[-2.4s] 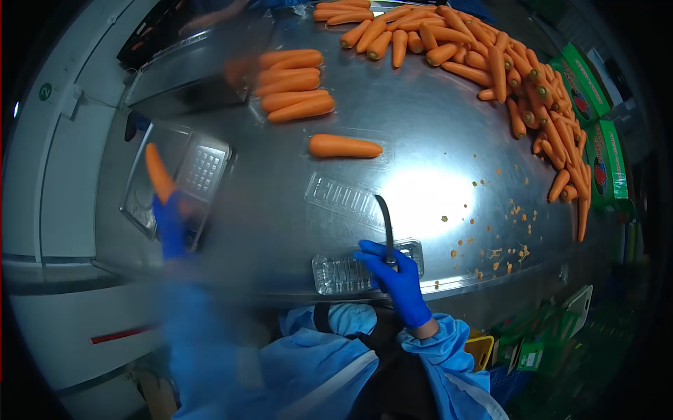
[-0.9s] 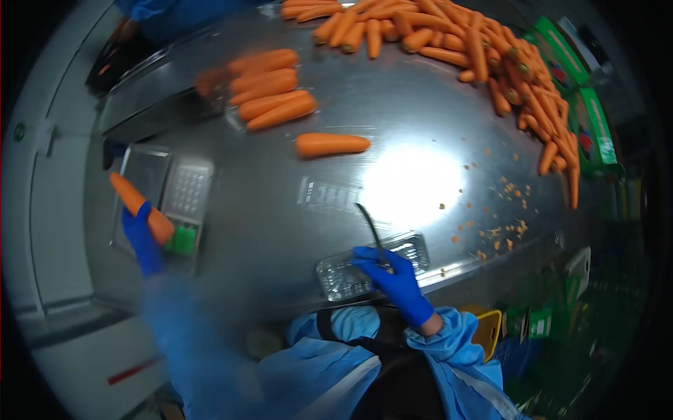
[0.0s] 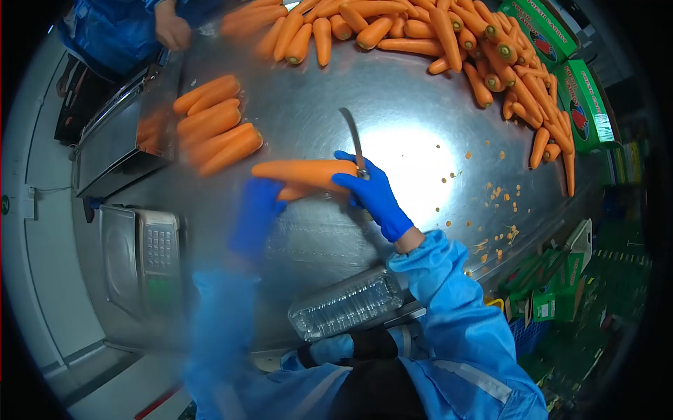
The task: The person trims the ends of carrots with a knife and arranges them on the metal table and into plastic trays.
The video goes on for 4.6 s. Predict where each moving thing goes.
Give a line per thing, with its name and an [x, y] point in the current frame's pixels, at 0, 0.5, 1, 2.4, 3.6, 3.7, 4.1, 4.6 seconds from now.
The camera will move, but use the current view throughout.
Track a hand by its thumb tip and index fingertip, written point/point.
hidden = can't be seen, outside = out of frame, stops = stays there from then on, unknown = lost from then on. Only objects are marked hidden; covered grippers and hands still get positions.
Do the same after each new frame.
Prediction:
curved knife: [355, 145] [308, 176] [346, 168] [444, 272] [525, 212] [552, 190] [571, 103] [554, 83]
large carrot: [305, 171] [276, 195] [277, 198] [225, 138] stops
carrot: [299, 191] [299, 191] [277, 219] [222, 160] stops
clear plastic tray: [305, 189] [305, 189] [277, 208] [224, 151] stops
left hand: [279, 203]/[280, 180] [270, 232]/[268, 210] [284, 230]/[272, 187] [305, 229]/[307, 219] [480, 111]/[473, 87] [507, 89]/[503, 65] [528, 53]/[524, 33] [528, 71]/[523, 50]
right hand: [336, 177]/[341, 159] [302, 197]/[294, 172] [343, 194]/[338, 185] [430, 292]/[428, 282] [519, 229]/[515, 216] [545, 199]/[542, 188] [565, 110]/[560, 106] [552, 96]/[546, 84]

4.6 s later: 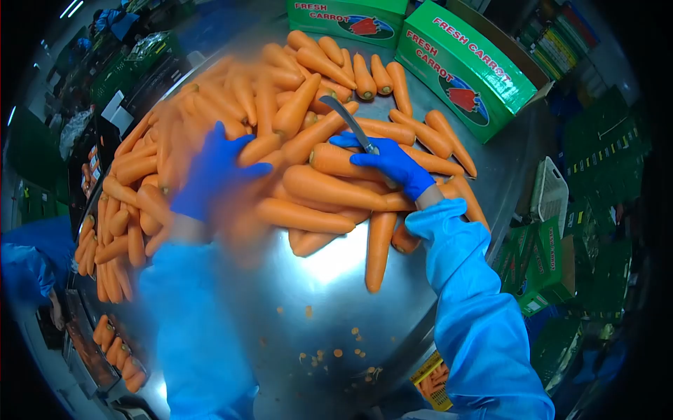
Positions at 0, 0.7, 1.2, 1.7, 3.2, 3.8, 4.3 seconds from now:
curved knife: [350, 124] [369, 299] [469, 195] [324, 327] outside outside outside
thick carrot: hidden hidden hidden hidden [206, 362] outside outside
long carrot: hidden [404, 248] [384, 223] [256, 318] [224, 337] stops
thick carrot: hidden [480, 231] [449, 226] [277, 334] [244, 337] stops
tapered carrot: [380, 250] [380, 250] [380, 250] [309, 311] [288, 322] stops
left hand: [268, 177]/[254, 133] [205, 339]/[182, 315] [366, 249]/[375, 213] [251, 342]/[242, 319] [201, 360]/[177, 346] outside outside
right hand: [351, 160]/[338, 138] [355, 302]/[353, 268] [462, 222]/[466, 200] [311, 331]/[320, 302] outside outside outside

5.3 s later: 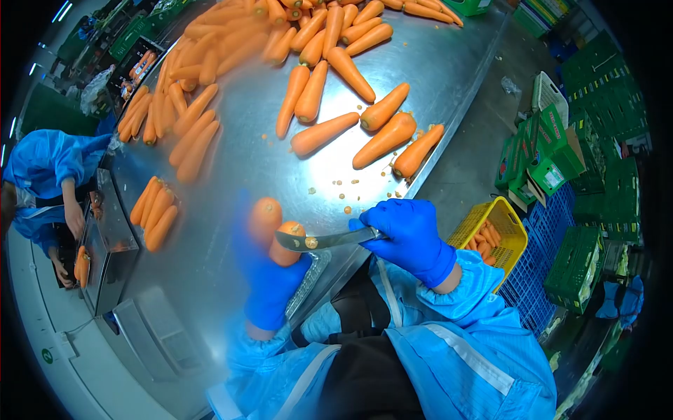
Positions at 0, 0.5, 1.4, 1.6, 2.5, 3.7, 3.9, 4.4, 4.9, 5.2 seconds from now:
curved knife: [334, 239] [334, 235] [327, 229] [310, 259] [237, 194] [297, 204] [306, 207] [332, 225] [348, 222] [378, 193]
clear plastic tray: hidden hidden hidden hidden [220, 231] [156, 222] stops
clear plastic tray: [298, 278] [298, 278] [298, 278] [298, 278] [298, 278] [298, 278] [298, 278] [298, 279] [256, 275] [240, 230]
thick carrot: [264, 223] [294, 234] [251, 241] [253, 240] [196, 240] [154, 218] [148, 221] stops
carrot: [287, 244] [308, 263] [235, 269] [236, 268] [229, 234] [162, 220] stops
left hand: [300, 225]/[274, 205] [320, 270]/[281, 208] [202, 256]/[231, 209] [225, 239]/[236, 220] [205, 244]/[190, 235] [165, 231]/[145, 217] [207, 224]/[186, 208] [277, 277]/[271, 269] [248, 266]/[245, 256] [229, 223]/[226, 215]
right hand: [361, 237]/[360, 226] [358, 233]/[358, 219] [331, 236]/[330, 224] [325, 239]/[317, 227] [235, 229]/[241, 210] [296, 229]/[295, 220] [303, 233]/[301, 222] [332, 252]/[328, 238] [347, 248]/[343, 235] [373, 199]/[371, 179]

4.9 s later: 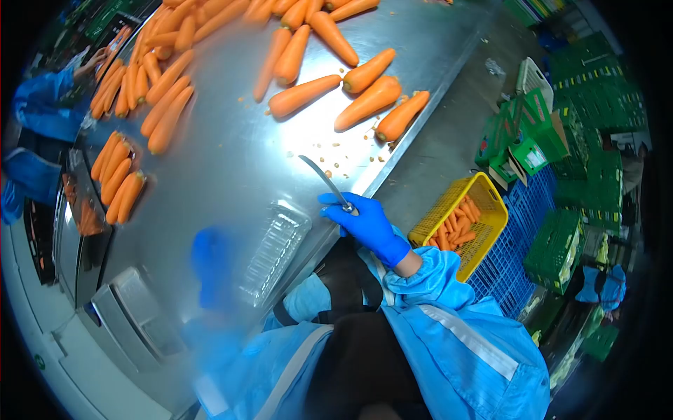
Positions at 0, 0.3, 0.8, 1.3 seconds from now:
curved knife: [330, 185] [362, 154] [392, 74] [397, 22]
clear plastic tray: [231, 247] [214, 198] hidden hidden
tapered carrot: [303, 96] [303, 96] [313, 90] [282, 108]
left hand: [223, 238]/[219, 226] [203, 192]/[199, 184] [312, 97]/[308, 71] [294, 98]/[278, 80]
right hand: [329, 212]/[324, 199] [357, 160]/[354, 140] [382, 75]/[389, 56] [381, 40]/[385, 40]

